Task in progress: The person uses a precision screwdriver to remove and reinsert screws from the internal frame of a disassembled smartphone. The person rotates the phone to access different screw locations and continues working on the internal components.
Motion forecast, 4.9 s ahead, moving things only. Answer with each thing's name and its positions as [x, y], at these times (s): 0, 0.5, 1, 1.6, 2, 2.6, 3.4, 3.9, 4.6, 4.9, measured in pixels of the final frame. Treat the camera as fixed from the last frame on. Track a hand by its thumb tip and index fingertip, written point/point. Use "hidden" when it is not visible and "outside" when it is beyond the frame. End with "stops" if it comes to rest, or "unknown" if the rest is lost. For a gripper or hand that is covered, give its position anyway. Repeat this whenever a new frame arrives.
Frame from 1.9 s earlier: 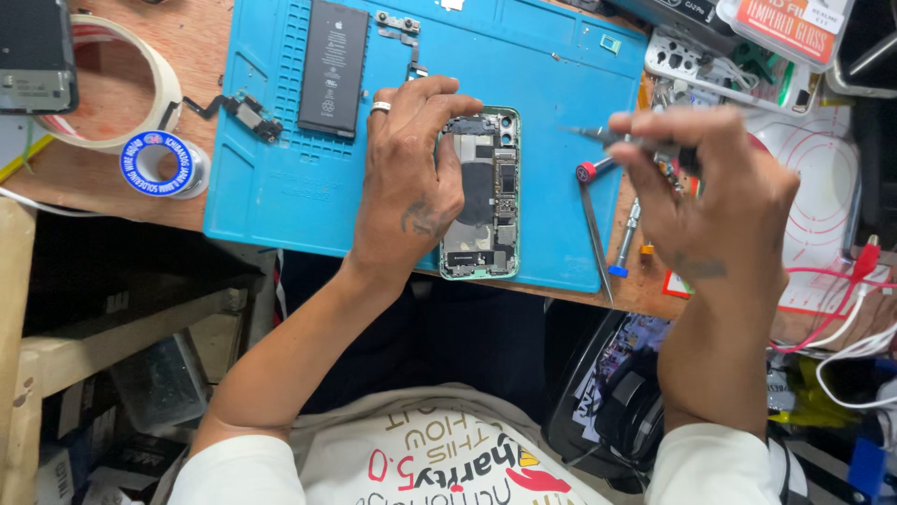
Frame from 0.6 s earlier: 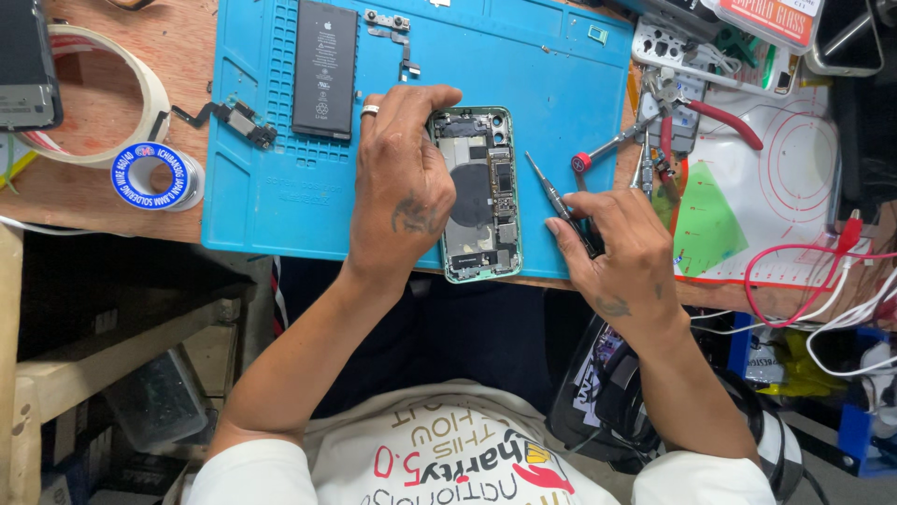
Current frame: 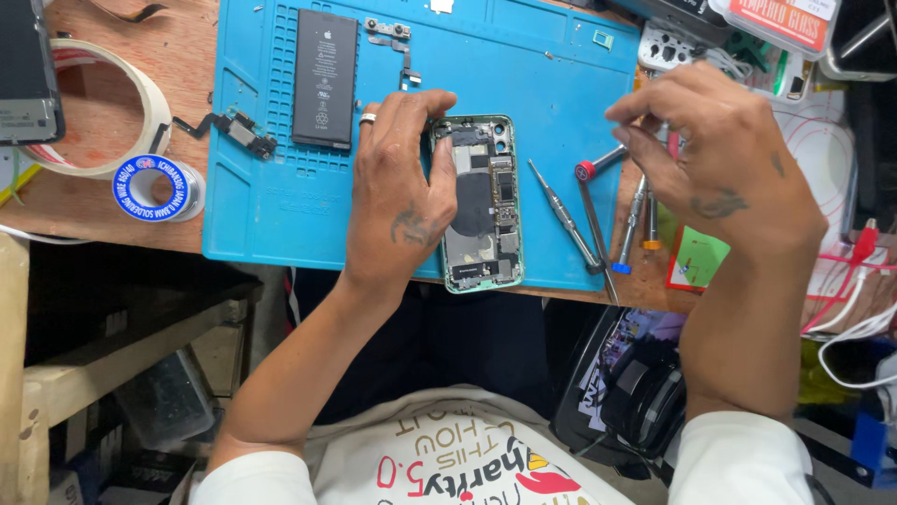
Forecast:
red-capped precision screwdriver: [614, 154] [626, 155] [690, 90] [719, 52] [692, 64] [720, 50] [709, 43] [709, 41] [686, 40] [685, 40]
left hand: [445, 145]/[448, 105] [465, 150]/[460, 115] [457, 143]/[461, 119] [444, 138]/[457, 113] [455, 135]/[456, 120] [455, 137]/[462, 125] [443, 141]/[461, 123] stops
right hand: [622, 136]/[621, 117] [619, 171]/[606, 151] [660, 105]/[671, 92] [687, 86]/[748, 43] [658, 96]/[746, 22] [687, 59]/[743, 45] [678, 52]/[735, 25] [678, 54]/outside [654, 44]/outside [653, 44]/outside

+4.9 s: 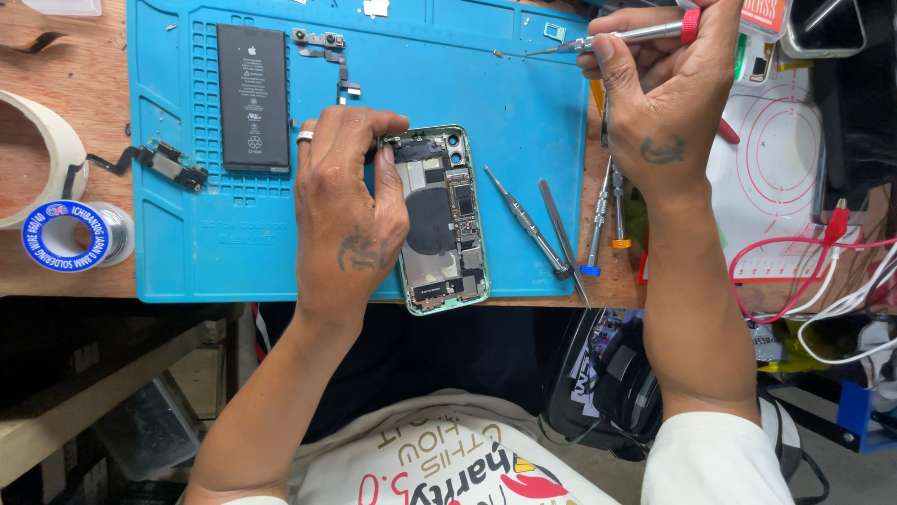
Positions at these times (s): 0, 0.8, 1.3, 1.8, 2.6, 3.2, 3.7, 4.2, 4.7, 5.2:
red-capped precision screwdriver: [624, 38] [617, 80] [576, 124] [573, 122] [569, 133] [573, 129] [582, 113] [579, 102] [616, 64] [621, 60]
left hand: [382, 156]/[400, 135] [422, 160]/[409, 142] [452, 179]/[440, 161] [449, 175]/[441, 161] [446, 179]/[441, 169] [451, 184]/[439, 160] [335, 157]/[356, 130] [388, 161]/[396, 144] [450, 127]/[444, 117] [526, 68]/[511, 65]
right hand: [600, 37]/outside [596, 86]/[659, 48] [564, 131]/[624, 81] [561, 130]/[618, 81] [553, 140]/[608, 100] [560, 134]/[616, 94] [569, 118]/[626, 81] [558, 108]/[616, 73] [594, 72]/[645, 42] [595, 67]/[649, 43]

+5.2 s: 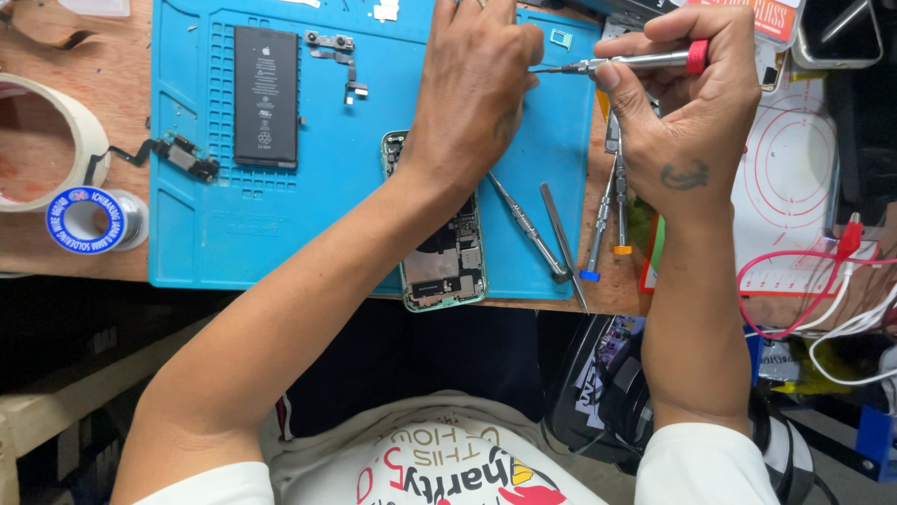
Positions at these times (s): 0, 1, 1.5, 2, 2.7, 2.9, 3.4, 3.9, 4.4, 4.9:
red-capped precision screwdriver: [631, 62] [674, 51] [667, 69] [636, 47] [645, 62] [650, 62] [650, 65] stops
left hand: [536, 69]/[521, 66] [491, 25]/[493, 19] unknown
right hand: [604, 69]/[659, 45] [655, 56]/[698, 39] [640, 71]/[687, 53] [626, 42]/[662, 35] [641, 65]/[693, 56] [642, 63]/[696, 55] [639, 72]/[699, 62] [639, 75]/[700, 65] [641, 75]/[707, 63] [642, 74]/[707, 61]

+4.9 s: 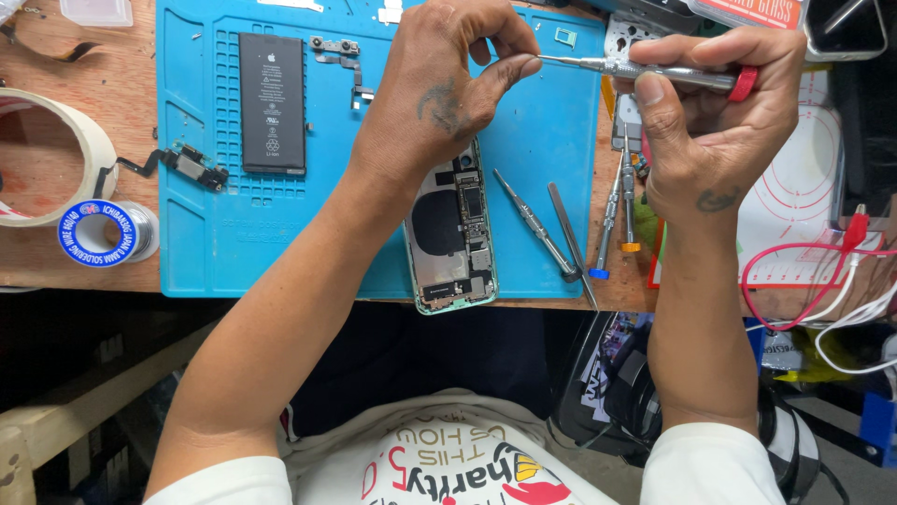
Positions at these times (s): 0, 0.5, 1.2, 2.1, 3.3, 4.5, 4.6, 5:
opened green smartphone frame: [446, 224] [446, 224] [446, 224] [446, 224] [446, 224] [445, 221] [450, 219] [462, 237]
red-capped precision screwdriver: [657, 73] [669, 69] [661, 77] [661, 72] [661, 76] [637, 89] [632, 95] [567, 146]
left hand: [545, 63]/[532, 62] [541, 65]/[533, 62] [548, 73]/[538, 65] [550, 75]/[538, 66] [556, 89]/[537, 69] [439, 314]/[453, 259] [448, 306]/[455, 258] [487, 306]/[466, 260]
right hand: [645, 78]/[709, 64] [661, 74]/[723, 62] [653, 81]/[715, 68] [660, 79]/[721, 63] [661, 82]/[720, 62] [635, 100]/[694, 74] [629, 103]/[688, 75] [551, 163]/[616, 113]

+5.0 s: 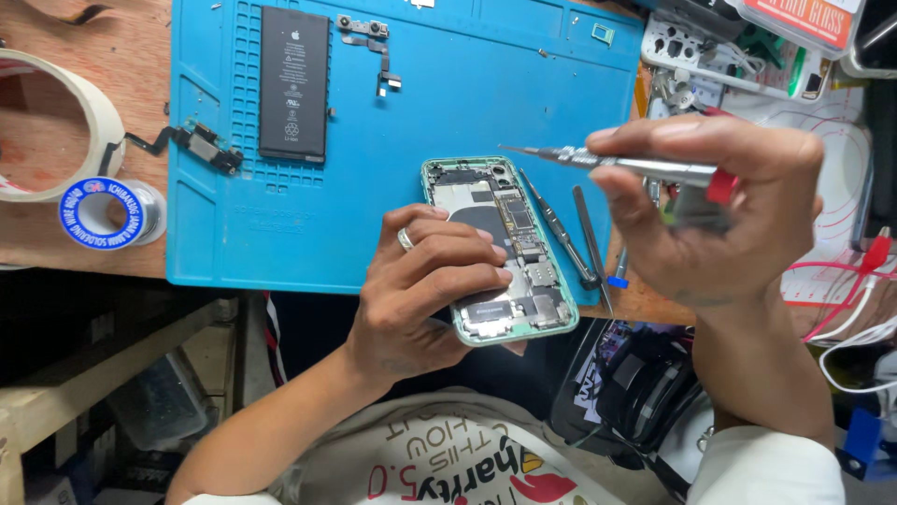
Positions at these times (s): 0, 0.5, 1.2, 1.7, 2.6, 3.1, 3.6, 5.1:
red-capped precision screwdriver: [631, 166] [569, 177] [562, 178] [562, 175] [548, 182] [506, 189] [508, 195] [524, 208]
left hand: [521, 326]/[503, 277] [521, 309]/[499, 267] [523, 311]/[503, 274] [522, 312]/[504, 279] [517, 310]/[500, 280] [513, 305]/[499, 279] [509, 307]/[500, 276] [556, 310]/[425, 251]
right hand: [610, 182]/[693, 135] [540, 182]/[590, 150] [534, 182]/[572, 151] [534, 178]/[571, 147] [524, 186]/[547, 160] [528, 230]/[512, 190] [523, 230]/[508, 180] [483, 206]/[511, 179]

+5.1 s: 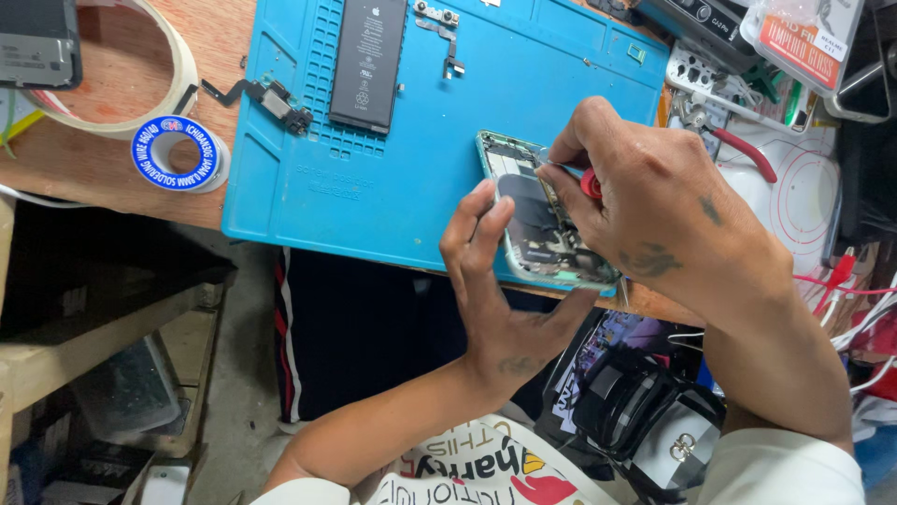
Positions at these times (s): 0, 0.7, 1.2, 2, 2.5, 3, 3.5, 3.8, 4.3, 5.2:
opened green smartphone frame: [537, 210] [513, 118] [539, 58] [537, 61] [531, 62] [535, 62] [538, 59] [537, 60] [534, 65] [538, 70]
red-capped precision screwdriver: [582, 180] [565, 115] [572, 74] [552, 81] [554, 84] [571, 84] [567, 85] [567, 81] [570, 89] [719, 21]
left hand: [604, 275]/[498, 208] [578, 200]/[498, 32] [548, 178]/[556, 15] [542, 182]/[551, 15] [541, 182]/[540, 11] [538, 186]/[543, 7] [536, 185]/[546, 2] [540, 184]/[547, 3] [531, 189]/[545, 6] [538, 204]/[550, 9]
right hand: [542, 177]/[572, 153] [549, 125]/[559, 103] [554, 99]/[598, 35] [539, 104]/[571, 43] [546, 101]/[577, 50] [547, 102]/[596, 54] [559, 102]/[600, 54] [551, 109]/[597, 56] [545, 105]/[596, 55] [713, 32]/outside

